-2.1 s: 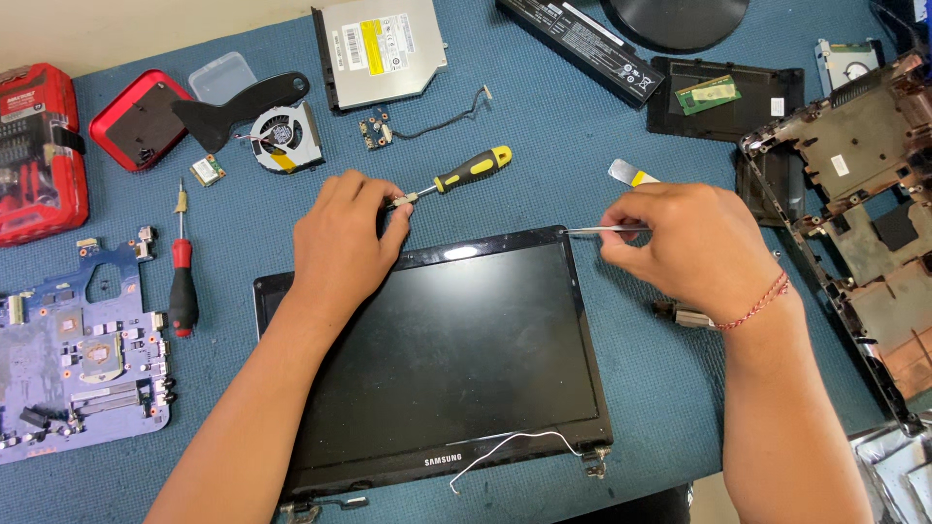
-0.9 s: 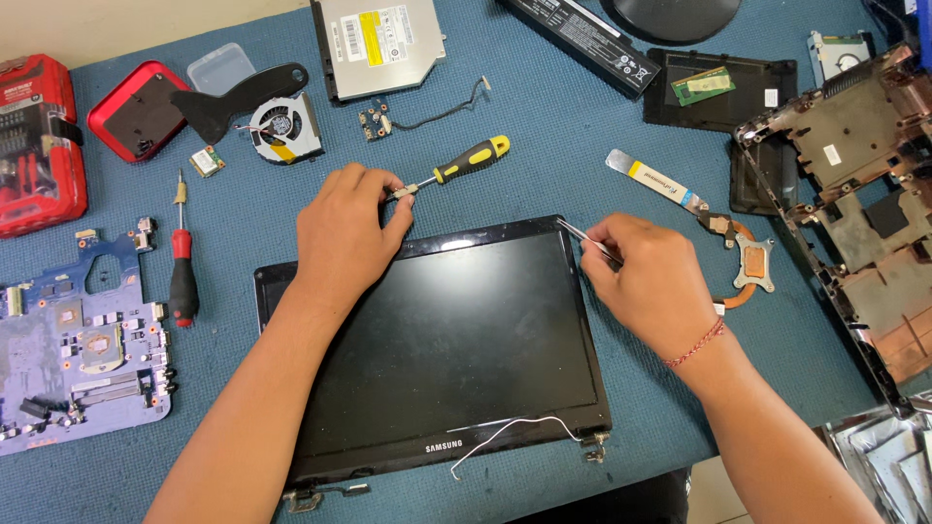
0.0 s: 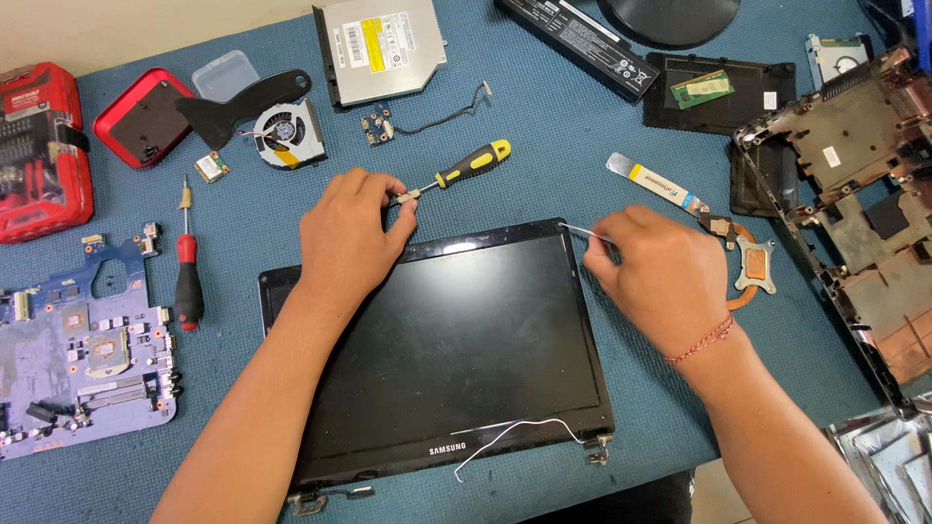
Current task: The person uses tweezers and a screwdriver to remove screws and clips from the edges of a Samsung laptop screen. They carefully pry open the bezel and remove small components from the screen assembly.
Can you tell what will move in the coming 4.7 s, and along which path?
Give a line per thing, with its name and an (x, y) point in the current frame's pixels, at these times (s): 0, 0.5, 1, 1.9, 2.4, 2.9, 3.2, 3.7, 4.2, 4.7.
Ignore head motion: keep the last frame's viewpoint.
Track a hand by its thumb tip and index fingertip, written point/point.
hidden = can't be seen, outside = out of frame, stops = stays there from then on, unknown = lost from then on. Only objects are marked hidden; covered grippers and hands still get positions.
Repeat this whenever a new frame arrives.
metal tweezers: (607, 240) (609, 193) (607, 190) (618, 186) (618, 187) (609, 232) (599, 237) (594, 234) (604, 233) (611, 233)
left hand: (410, 205)/(398, 195) (410, 207)/(394, 165) stops
right hand: (601, 238)/(604, 241) (602, 203)/(604, 207) (594, 195)/(596, 199) (614, 195)/(596, 205) (607, 195)/(592, 206) (602, 242)/(605, 237) (597, 240)/(610, 247) (607, 241)/(614, 247) stops

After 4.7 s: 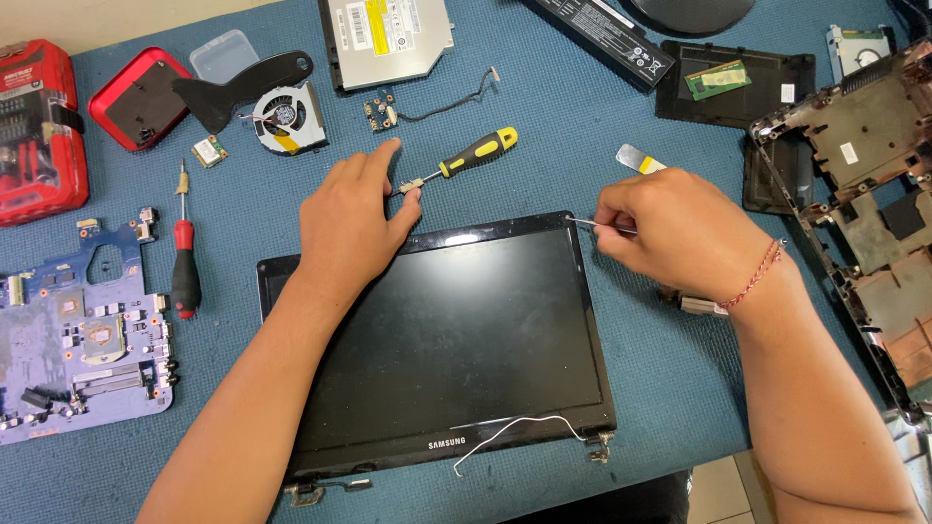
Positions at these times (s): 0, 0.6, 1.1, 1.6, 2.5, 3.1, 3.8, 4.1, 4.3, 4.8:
metal tweezers: (617, 229) (615, 228) (613, 227) (616, 219) (625, 207) (626, 208) (622, 189) (622, 188) (622, 188) (632, 189)
right hand: (611, 230)/(625, 239) (612, 230)/(622, 238) (610, 228)/(617, 235) (606, 234)/(607, 221) (599, 225)/(591, 209) (595, 226)/(587, 214) (584, 208)/(596, 212) (583, 209)/(597, 211) (585, 209)/(599, 212) (607, 205)/(601, 212)

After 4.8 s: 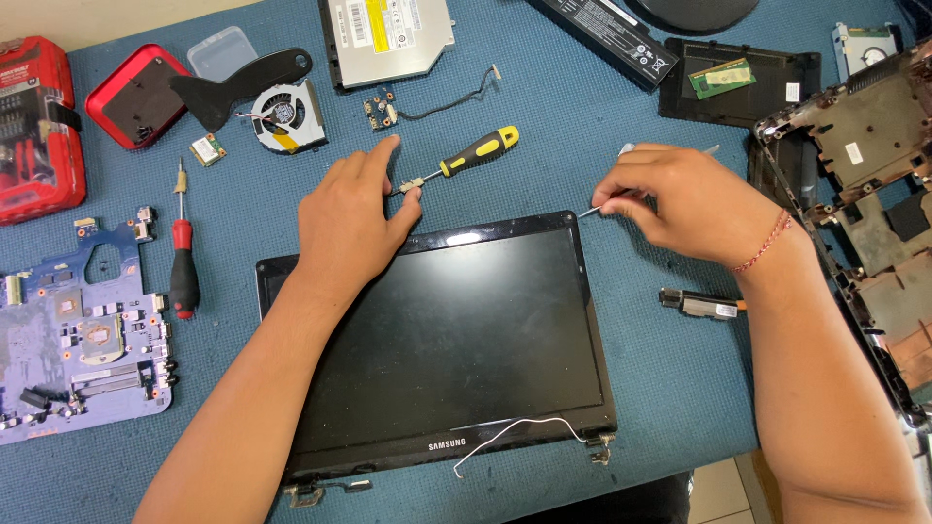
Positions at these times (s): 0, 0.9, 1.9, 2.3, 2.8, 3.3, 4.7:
metal tweezers: (635, 188) (624, 202) (560, 218) (550, 228) (621, 180) (631, 183) (616, 181)
left hand: (414, 193)/(396, 143) (414, 191)/(396, 142) (463, 203)/(464, 208) (489, 226)/(491, 225) (499, 272)/(521, 242) (494, 257)/(489, 219) (493, 254)/(487, 219)
right hand: (610, 204)/(603, 211) (598, 209)/(581, 200) (534, 217)/(526, 214) (519, 223)/(510, 220) (600, 183)/(594, 180) (600, 203)/(601, 204) (592, 196)/(596, 200)

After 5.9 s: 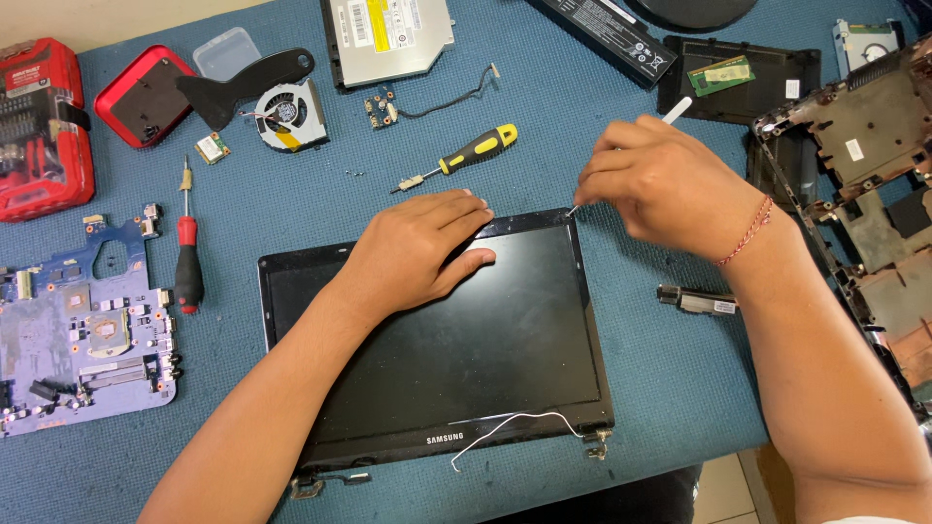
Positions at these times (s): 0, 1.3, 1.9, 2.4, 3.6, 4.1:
metal tweezers: (623, 162) (625, 166) (619, 183) (623, 192) (619, 189) (557, 222)
right hand: (599, 188)/(595, 209) (584, 193)/(598, 204) (588, 201)/(590, 203) (591, 219)/(581, 210) (584, 203)/(597, 204) (528, 234)/(526, 227)

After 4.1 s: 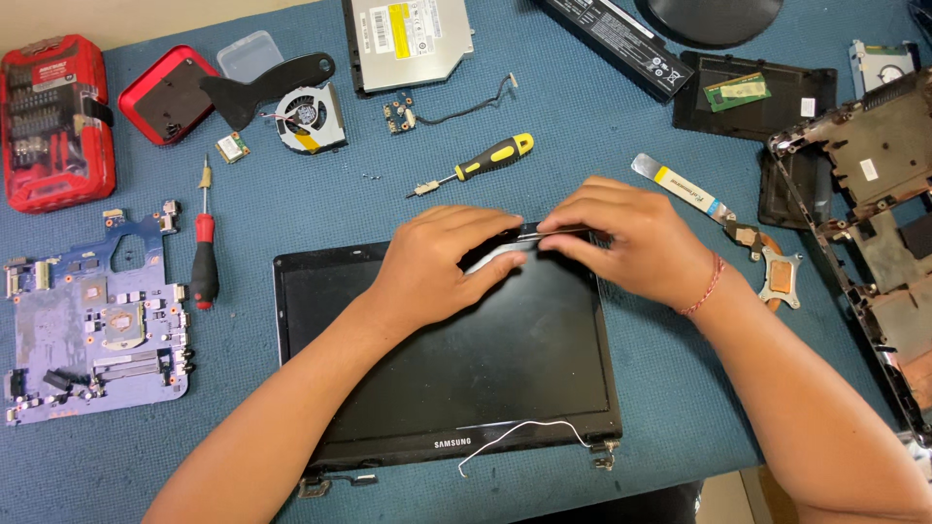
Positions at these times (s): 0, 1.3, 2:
metal tweezers: (571, 230) (650, 199) (641, 182)
yellow and black screwdriver: (475, 166) (543, 187) (621, 167)
left hand: (519, 253)/(519, 224) (497, 209)/(493, 204) (514, 267)/(512, 226)
right hand: (542, 241)/(539, 233) (551, 197)/(544, 167) (606, 177)/(629, 159)

